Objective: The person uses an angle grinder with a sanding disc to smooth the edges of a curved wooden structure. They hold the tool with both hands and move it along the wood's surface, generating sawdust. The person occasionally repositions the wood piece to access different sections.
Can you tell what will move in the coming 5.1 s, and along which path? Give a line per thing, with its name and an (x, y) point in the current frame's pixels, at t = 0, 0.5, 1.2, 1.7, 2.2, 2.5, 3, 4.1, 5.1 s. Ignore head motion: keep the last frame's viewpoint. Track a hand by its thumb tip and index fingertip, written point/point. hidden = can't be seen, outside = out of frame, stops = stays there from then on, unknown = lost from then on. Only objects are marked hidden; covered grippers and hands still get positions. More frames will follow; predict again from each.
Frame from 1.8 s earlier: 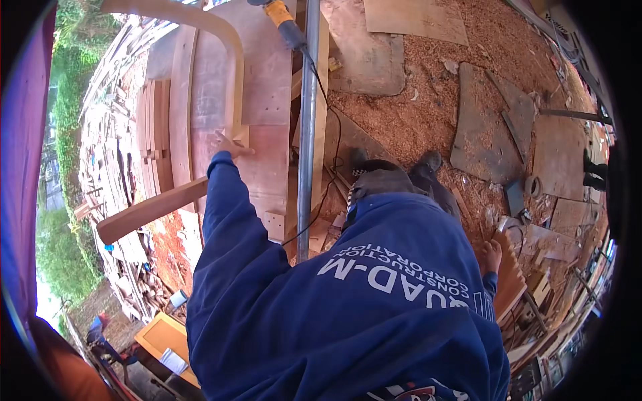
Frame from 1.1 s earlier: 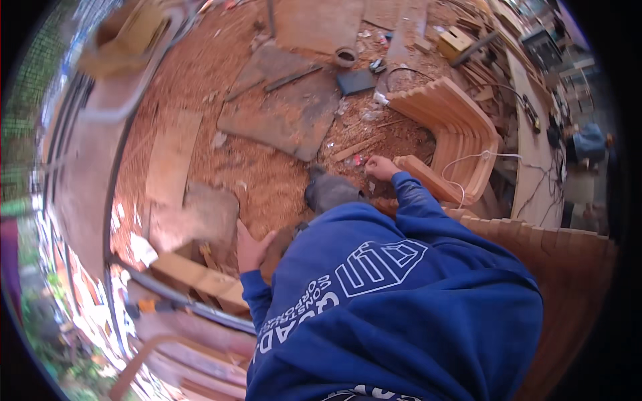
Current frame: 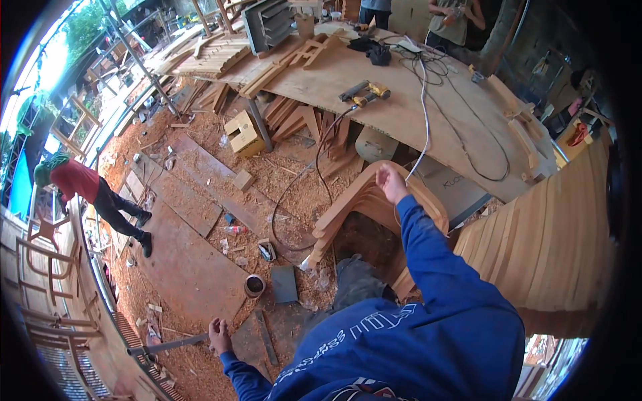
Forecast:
yellow and black pneumatic nail gun: (367, 94) (371, 102) (292, 131) (170, 397) outside outside outside outside outside
left hand: (222, 321)/(219, 318) (337, 357)/(336, 362) (373, 333)/(377, 335) (426, 354)/(430, 351) (467, 385)/(474, 384) (477, 395)/(488, 394) outside outside outside
right hand: (385, 163)/(383, 168) (367, 101)/(372, 106) (294, 134)/(294, 135) (187, 395)/(175, 392) outside outside outside outside outside

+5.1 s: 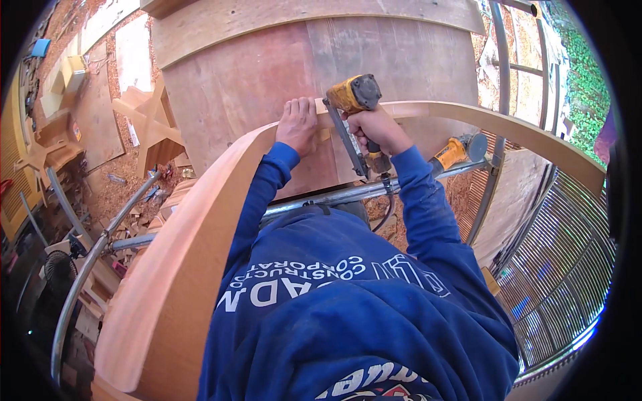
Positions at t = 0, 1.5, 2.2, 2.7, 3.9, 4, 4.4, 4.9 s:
yellow and black pneumatic nail gun: (356, 112) (349, 105) (336, 71) (348, 85) (326, 57) (318, 61) (287, 77) (251, 98)
U-shaped curved wooden frame: (323, 117) (319, 119) (316, 126) (319, 126) (257, 241) (265, 194) (311, 143) (302, 145)
left hand: (307, 132)/(307, 100) (314, 135)/(309, 101) (311, 130)/(305, 105) (308, 128)/(305, 105) (316, 128)/(310, 107) (315, 129)/(308, 108) (320, 128)/(312, 105) (323, 121)/(312, 99)
right hand: (349, 125)/(348, 124) (366, 105)/(357, 99) (352, 86)/(341, 83) (361, 95)/(347, 88) (338, 74)/(330, 71) (312, 79)/(309, 77) (305, 97)/(305, 93) (316, 99)/(315, 96)

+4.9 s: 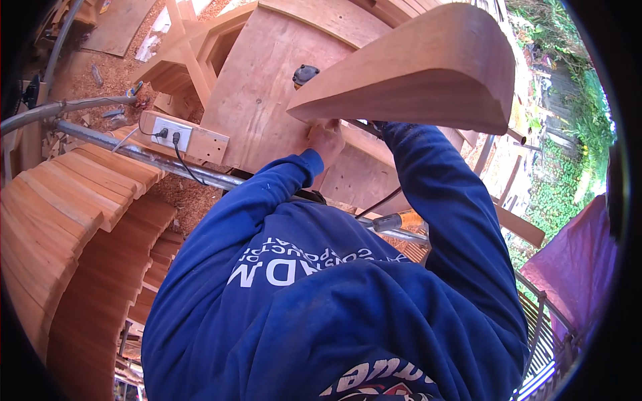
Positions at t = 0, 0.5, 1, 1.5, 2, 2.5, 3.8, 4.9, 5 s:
yellow and black pneumatic nail gun: (309, 79) (308, 79) (388, 143) (325, 136) (315, 127) (309, 124) (258, 317) (132, 372) (127, 370)
left hand: (330, 139)/(334, 117) (329, 140)/(334, 117) (317, 161)/(319, 149) (304, 127)/(306, 132) (317, 107)/(301, 82) (311, 109)/(289, 79) (364, 141)/(394, 130) (283, 320)/(286, 318) (278, 330)/(280, 327)
right hand: (356, 113)/(355, 111) (354, 112)/(351, 110) (386, 148)/(380, 145) (334, 146)/(336, 141) (319, 139)/(325, 141) (307, 136)/(320, 140) (250, 315)/(252, 318) (139, 371)/(134, 369) (131, 368)/(125, 367)

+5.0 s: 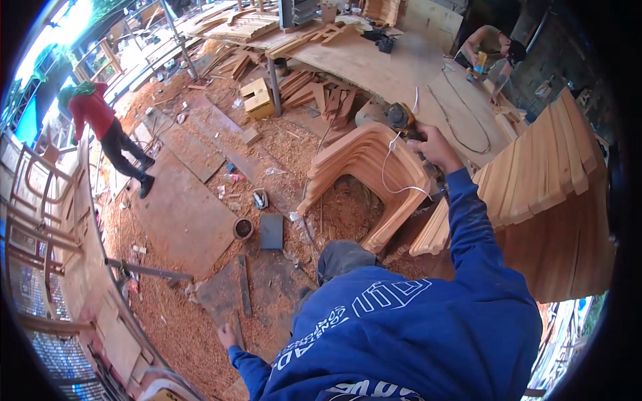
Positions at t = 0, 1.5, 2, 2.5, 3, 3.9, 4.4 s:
left hand: (230, 322)/(228, 322) (362, 278)/(367, 280) (409, 317)/(411, 317) (428, 389)/(434, 388) outside outside outside
right hand: (410, 143)/(408, 130) (288, 156)/(279, 152) (280, 295)/(276, 297) (325, 391)/(324, 390) outside outside outside

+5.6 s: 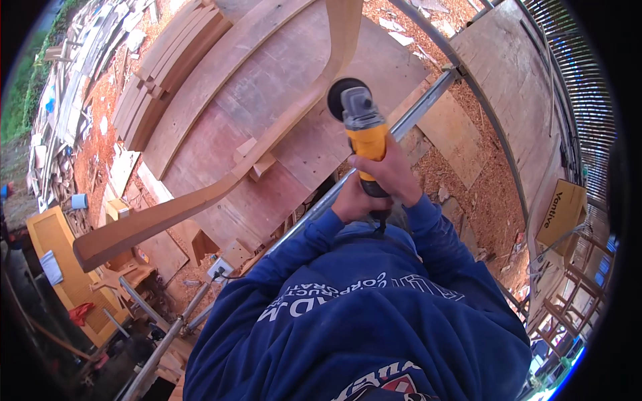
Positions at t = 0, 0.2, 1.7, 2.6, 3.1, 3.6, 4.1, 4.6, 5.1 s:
yellow angle grinder with sanding disc: (368, 140) (340, 146) (326, 109) (321, 113) (331, 108) (332, 150) (321, 167) (301, 167) (258, 179)
left hand: (388, 206)/(388, 178) (366, 208)/(369, 179) (355, 157)/(351, 145) (352, 157)/(348, 148) (369, 160)/(356, 143) (213, 189)/(202, 193) (201, 201)/(198, 204) (192, 218)/(180, 220) (269, 213)/(262, 203)
right hand: (353, 161)/(363, 137) (328, 171)/(328, 148) (310, 128)/(310, 126) (309, 129)/(307, 132) (329, 120)/(327, 120) (341, 158)/(334, 153) (329, 180)/(325, 168) (308, 178)/(307, 167) (266, 189)/(270, 181)

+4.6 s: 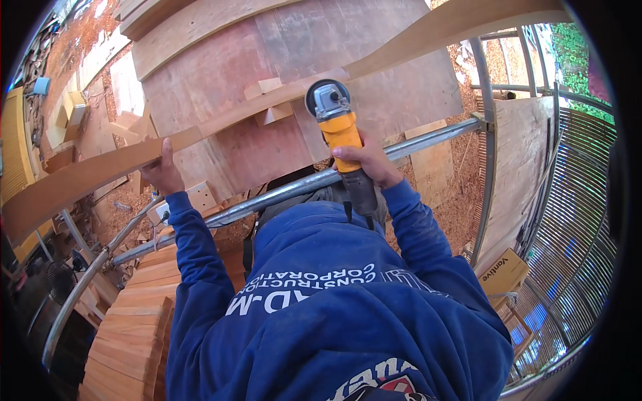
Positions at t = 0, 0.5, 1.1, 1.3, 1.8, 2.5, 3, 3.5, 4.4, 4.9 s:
yellow angle grinder with sanding disc: (342, 138) (289, 134) (318, 126) (341, 119) (314, 126) (292, 145) (303, 121) (302, 116) (301, 114) (297, 116)
left hand: (165, 140)/(148, 138) (263, 167)/(254, 152) (349, 167)/(332, 130) (367, 160)/(348, 121) (345, 164)/(328, 124) (329, 176)/(314, 146) (334, 155)/(303, 122) (331, 155)/(295, 118) (327, 152)/(296, 117) (323, 152)/(293, 118)
right hand: (335, 151)/(331, 137) (281, 142)/(280, 133) (313, 130)/(311, 128) (337, 115)/(331, 118) (309, 126)/(307, 125) (290, 153)/(291, 146) (298, 123)/(295, 119) (294, 125)/(295, 117) (292, 124)/(294, 115) (287, 125)/(289, 117)

